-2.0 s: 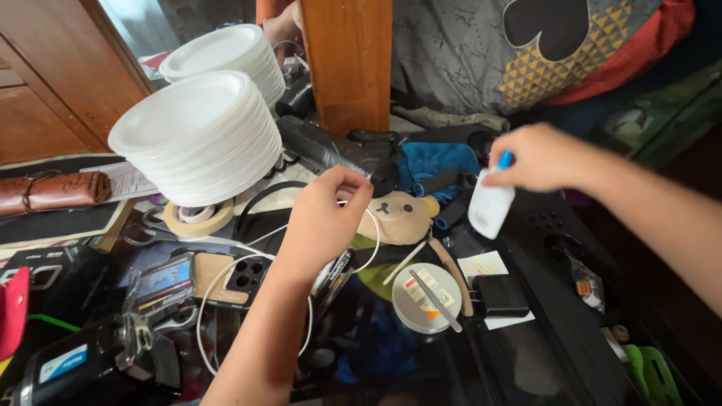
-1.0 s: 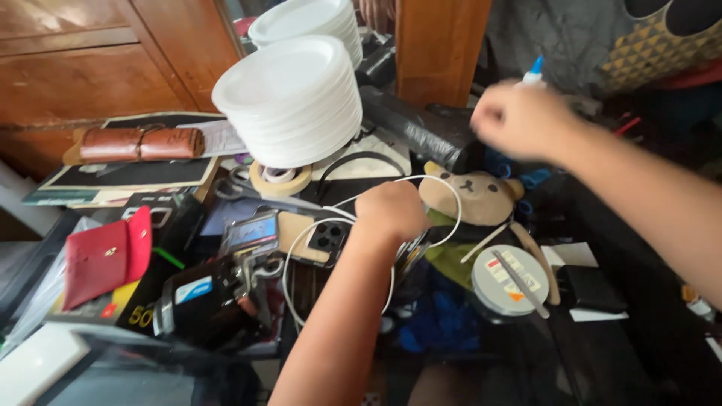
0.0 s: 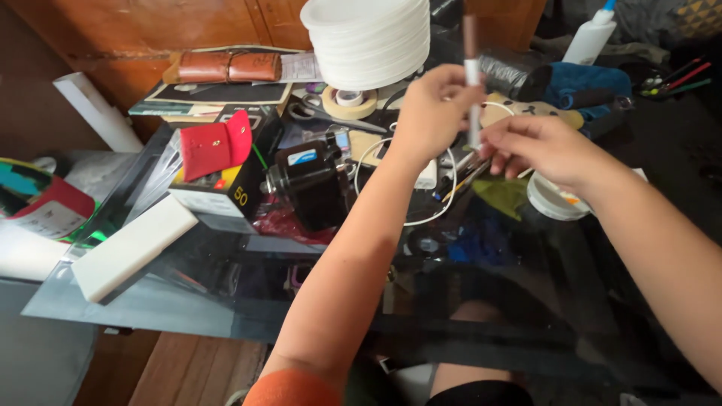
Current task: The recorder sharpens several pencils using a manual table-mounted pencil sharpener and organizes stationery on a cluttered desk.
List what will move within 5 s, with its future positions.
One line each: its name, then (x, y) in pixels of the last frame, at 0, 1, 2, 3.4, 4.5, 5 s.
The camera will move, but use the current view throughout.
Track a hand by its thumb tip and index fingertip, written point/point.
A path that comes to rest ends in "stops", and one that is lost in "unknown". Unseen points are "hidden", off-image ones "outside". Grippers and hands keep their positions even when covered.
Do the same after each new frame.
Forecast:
white marker with brown caps: (473, 79) (451, 159) (587, 108) (632, 74) hidden (675, 66)
black pen: hidden (478, 167) (610, 84) (664, 87) hidden hidden
slim grey pen: (465, 166) (472, 155) (717, 57) hidden hidden hidden
left hand: (488, 97)/(489, 88) (444, 134)/(462, 139) (613, 95)/(619, 98) (658, 62)/(652, 67) (599, 26)/outside (438, 179)/(431, 173)
right hand: (496, 136)/(484, 144) (494, 136)/(454, 129) outside (666, 75)/(665, 77) (664, 73)/(693, 71) (474, 177)/(467, 168)

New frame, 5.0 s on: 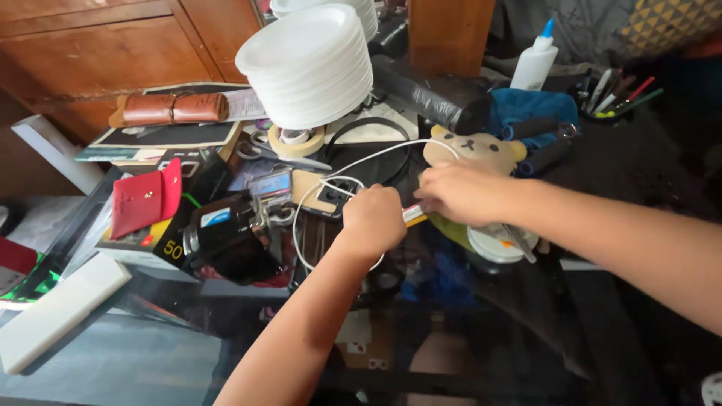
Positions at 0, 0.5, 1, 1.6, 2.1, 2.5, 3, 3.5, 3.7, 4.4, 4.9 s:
thick white marker: (415, 211) (504, 94) (692, 63) (612, 88) hidden hidden hidden hidden hidden hidden hidden
slim white pen: hidden hidden (463, 119) (571, 43) (614, 48) (618, 95) hidden hidden hidden hidden hidden
yellow pencil: (415, 221) (426, 216) (448, 133) (564, 44) (574, 57) (558, 41) (531, 88) (447, 138) (376, 194) (330, 205) (303, 200)
black hand-crank pencil sharpener: (231, 239) (231, 239) (231, 239) (231, 239) (231, 239) (231, 239) (231, 239) (247, 239) (252, 239) (253, 237) (257, 234)
white charger with cable: (359, 220) (359, 220) (374, 208) (387, 180) (385, 194) (381, 189) (365, 214) (368, 206) stops
left hand: (394, 214)/(389, 208) (405, 226)/(403, 216) (432, 157)/(426, 159) (557, 71)/(545, 69) (555, 88)/(548, 81) (547, 71)/(542, 70) (520, 106)/(528, 102) (321, 127)/(311, 112) (293, 186)/(265, 178) (276, 193)/(268, 179) (276, 196)/(270, 180)
right hand: (428, 212)/(421, 202) (507, 97)/(505, 92) (688, 63)/(695, 60) (591, 109)/(613, 103) (627, 23)/(615, 32) (615, 96)/(624, 93) (598, 43)/(590, 34) (473, 133)/(462, 129) (394, 190)/(385, 184) (343, 204)/(335, 200) (310, 200)/(305, 197)

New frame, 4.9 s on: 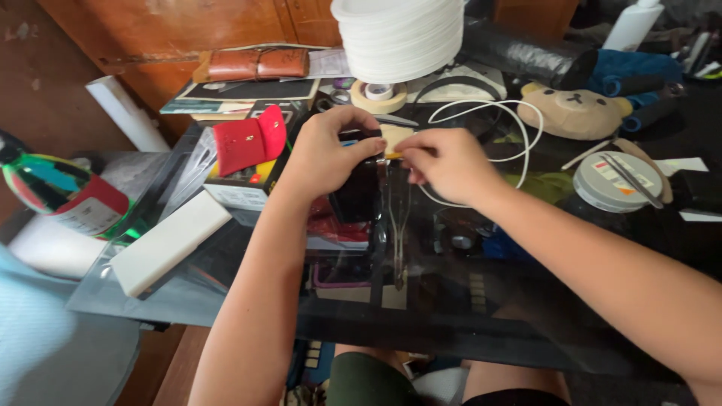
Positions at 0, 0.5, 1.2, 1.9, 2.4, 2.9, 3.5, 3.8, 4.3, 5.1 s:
yellow pencil: (394, 156) (399, 156) hidden hidden hidden hidden (402, 143) (398, 150) hidden hidden
black hand-crank pencil sharpener: (359, 183) (358, 176) (332, 180) (331, 189) (326, 186) (330, 185) (349, 189) (352, 194) (340, 190) (339, 188)
left hand: (381, 144)/(371, 129) (349, 120)/(346, 111) (301, 165)/(296, 167) (305, 214)/(302, 213) (315, 225)/(311, 228) (293, 199)/(284, 206) (387, 130)/(362, 109) (386, 137)/(369, 133) (288, 199)/(292, 182) (275, 187)/(275, 177)
right hand: (404, 154)/(395, 153) (406, 148)/(406, 143) (356, 186)/(321, 142) (354, 191)/(321, 155) (353, 190)/(324, 152) (354, 189)/(327, 154) (420, 162)/(409, 137) (410, 147)/(417, 165) (299, 130)/(310, 134) (331, 151)/(337, 154)

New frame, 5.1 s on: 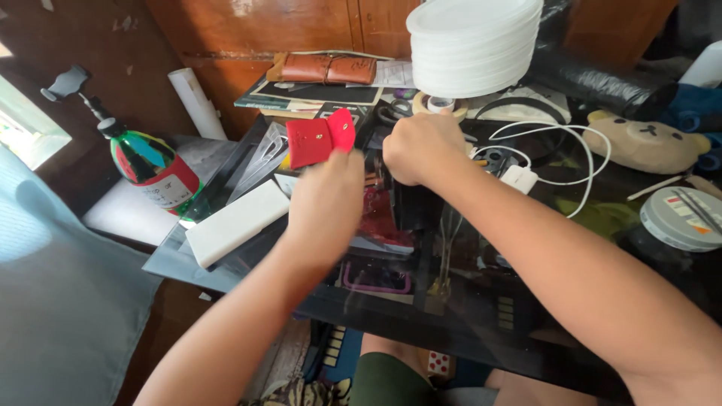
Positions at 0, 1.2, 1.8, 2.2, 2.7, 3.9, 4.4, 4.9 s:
yellow pencil: hidden hidden hidden hidden hidden hidden (472, 158) (530, 158)
black hand-crank pencil sharpener: (412, 192) (412, 192) (413, 190) (413, 191) (414, 185) (410, 191) (431, 191) (434, 200)
left hand: (351, 183)/(353, 173) (369, 203)/(368, 200) (372, 201)/(365, 200) (364, 169)/(358, 170) (366, 133)/(361, 129) (364, 188)/(358, 194) (464, 131)/(442, 134) (476, 153)/(451, 141)
right hand: (406, 155)/(409, 159) (402, 149)/(411, 158) (403, 144)/(414, 153) (409, 150)/(414, 153) (393, 132)/(413, 144) (390, 127)/(409, 139) (480, 165)/(472, 154) (563, 156)/(552, 165)

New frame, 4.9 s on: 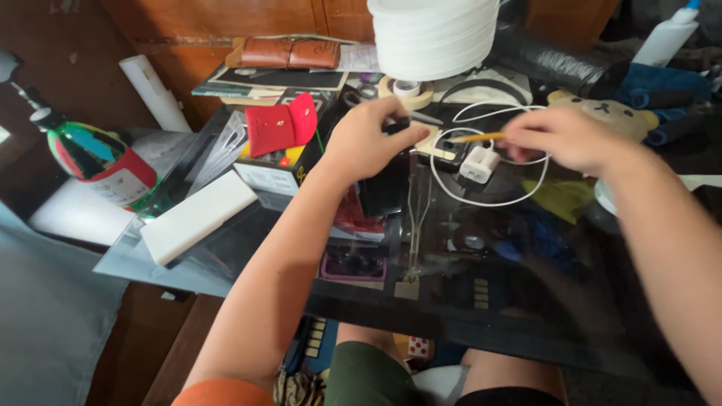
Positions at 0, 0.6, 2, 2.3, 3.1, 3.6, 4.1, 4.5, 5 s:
yellow pencil: (481, 138) (609, 166) (451, 170) (425, 164) (440, 152) stops
black hand-crank pencil sharpener: (384, 180) (382, 160) (400, 188) (402, 188) (368, 189) (372, 185) (366, 191) (380, 199) (372, 186)
left hand: (425, 134)/(403, 123) (556, 115)/(551, 118) (441, 128)/(406, 141) (442, 126)/(407, 140) (331, 185)/(326, 180) (308, 156)/(305, 161) (338, 212)/(324, 212) (326, 195)/(323, 194) (321, 132)/(324, 130)
right hand: (511, 136)/(503, 144) (638, 177)/(622, 159) (475, 177)/(466, 186) (441, 165)/(437, 176) (339, 149)/(371, 143) (351, 152)/(362, 161) (350, 147)/(364, 157) (358, 144)/(366, 155) (355, 143)/(369, 153)

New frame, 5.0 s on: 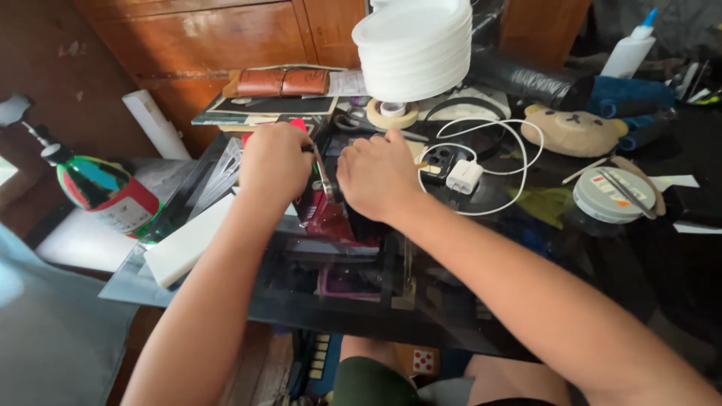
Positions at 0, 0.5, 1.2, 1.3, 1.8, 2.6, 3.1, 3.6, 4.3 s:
yellow pencil: (422, 165) (447, 161) (473, 157) (496, 163) (529, 173) outside hidden hidden hidden
black hand-crank pencil sharpener: (359, 201) (362, 198) (363, 196) (369, 196) (374, 195) (338, 196) stops
white paper blending stump: (584, 170) (584, 170) (584, 170) (584, 170) (584, 170) (584, 170) (584, 170) (614, 160) (671, 141)
left hand: (308, 153)/(312, 150) (317, 194)/(310, 165) (402, 164)/(380, 147) (401, 164)/(381, 148) (399, 151)/(387, 150) (674, 79)/(672, 76) (663, 52)/(649, 60) (576, 177)/(568, 173) (663, 134)/(672, 135)
right hand: (340, 161)/(355, 170) (362, 142)/(358, 123) (503, 155)/(492, 147) (529, 158)/(516, 153) (570, 168)/(551, 168) outside (712, 93)/(713, 84) (695, 73)/(689, 69) (696, 157)/(693, 147)

